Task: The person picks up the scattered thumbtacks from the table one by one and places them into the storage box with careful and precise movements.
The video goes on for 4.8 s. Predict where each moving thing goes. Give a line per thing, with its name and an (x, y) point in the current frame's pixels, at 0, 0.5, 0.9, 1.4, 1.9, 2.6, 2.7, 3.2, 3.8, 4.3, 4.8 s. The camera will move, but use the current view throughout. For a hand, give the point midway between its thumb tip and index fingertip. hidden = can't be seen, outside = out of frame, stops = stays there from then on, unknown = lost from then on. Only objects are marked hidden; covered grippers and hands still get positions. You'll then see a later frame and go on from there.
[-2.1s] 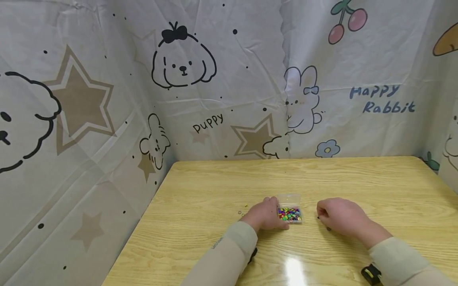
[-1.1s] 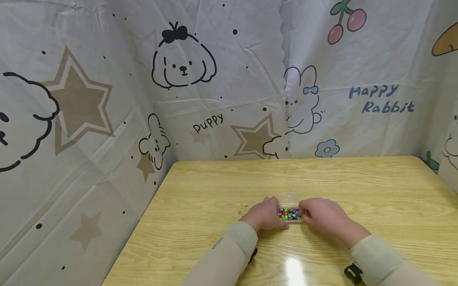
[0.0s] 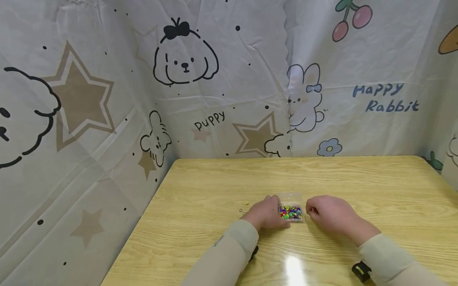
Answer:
white thumbtack: hidden (324, 216) (324, 216) (324, 216) (323, 216) (316, 218) (313, 218) (304, 218) hidden hidden hidden
right hand: (301, 210) (313, 205) (320, 208) (317, 212) (316, 212) (309, 211) (307, 211) (298, 212) (294, 212) stops

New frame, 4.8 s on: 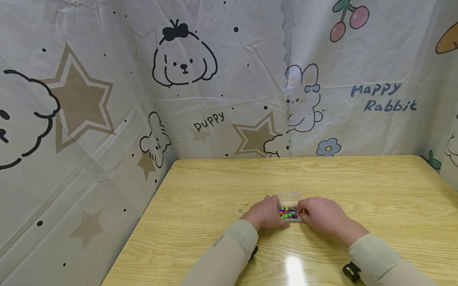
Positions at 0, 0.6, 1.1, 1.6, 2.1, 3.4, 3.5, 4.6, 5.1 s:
white thumbtack: hidden hidden hidden (328, 213) (327, 215) (308, 215) (307, 215) hidden hidden
right hand: (292, 212) (302, 209) (315, 208) (321, 208) (320, 213) (300, 209) (300, 209) (291, 213) (291, 212)

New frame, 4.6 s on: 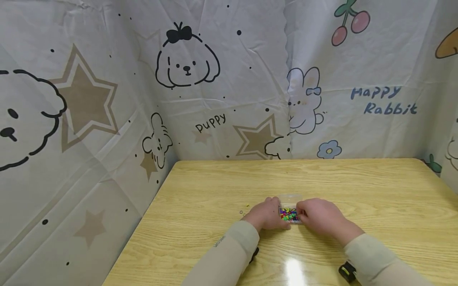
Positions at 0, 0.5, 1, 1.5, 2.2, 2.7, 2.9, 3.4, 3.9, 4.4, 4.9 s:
white thumbtack: hidden hidden hidden hidden hidden (330, 213) (330, 213) (330, 213) (330, 213) (327, 213) (320, 212)
right hand: (293, 214) (292, 214) (291, 211) (299, 208) (311, 206) (318, 206) (320, 207) (321, 210) (322, 211) (319, 209) (312, 209)

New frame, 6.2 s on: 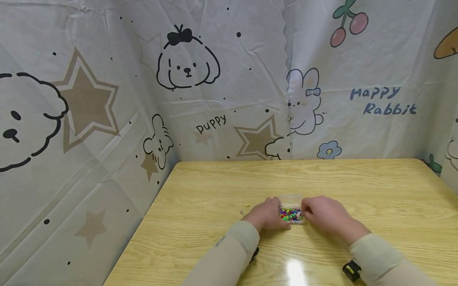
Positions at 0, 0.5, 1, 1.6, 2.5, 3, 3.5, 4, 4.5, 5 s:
right hand: (296, 211) (293, 211) (292, 214) (294, 211) (309, 211) (319, 211) (324, 212) stops

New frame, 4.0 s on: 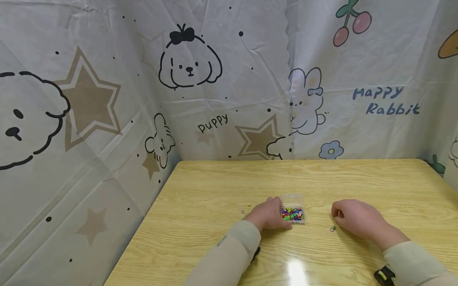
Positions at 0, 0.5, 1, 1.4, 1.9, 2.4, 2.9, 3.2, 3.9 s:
pink thumbtack: (333, 218) (333, 218) (333, 217) (331, 216) (323, 215) (312, 214) (303, 214) hidden hidden
right hand: (327, 215) (326, 215) (326, 214) (325, 213) (316, 211) (306, 210) (298, 211) (296, 211) (295, 213)

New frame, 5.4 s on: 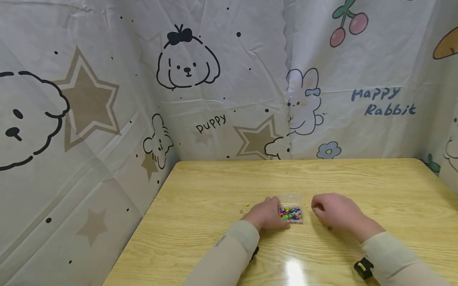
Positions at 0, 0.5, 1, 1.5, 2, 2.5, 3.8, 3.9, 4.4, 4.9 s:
yellow thumbtack: hidden hidden (330, 212) (329, 211) (327, 209) (318, 209) hidden hidden hidden hidden
right hand: (305, 207) (315, 204) (324, 209) (324, 210) (322, 207) (312, 206) (292, 211) stops

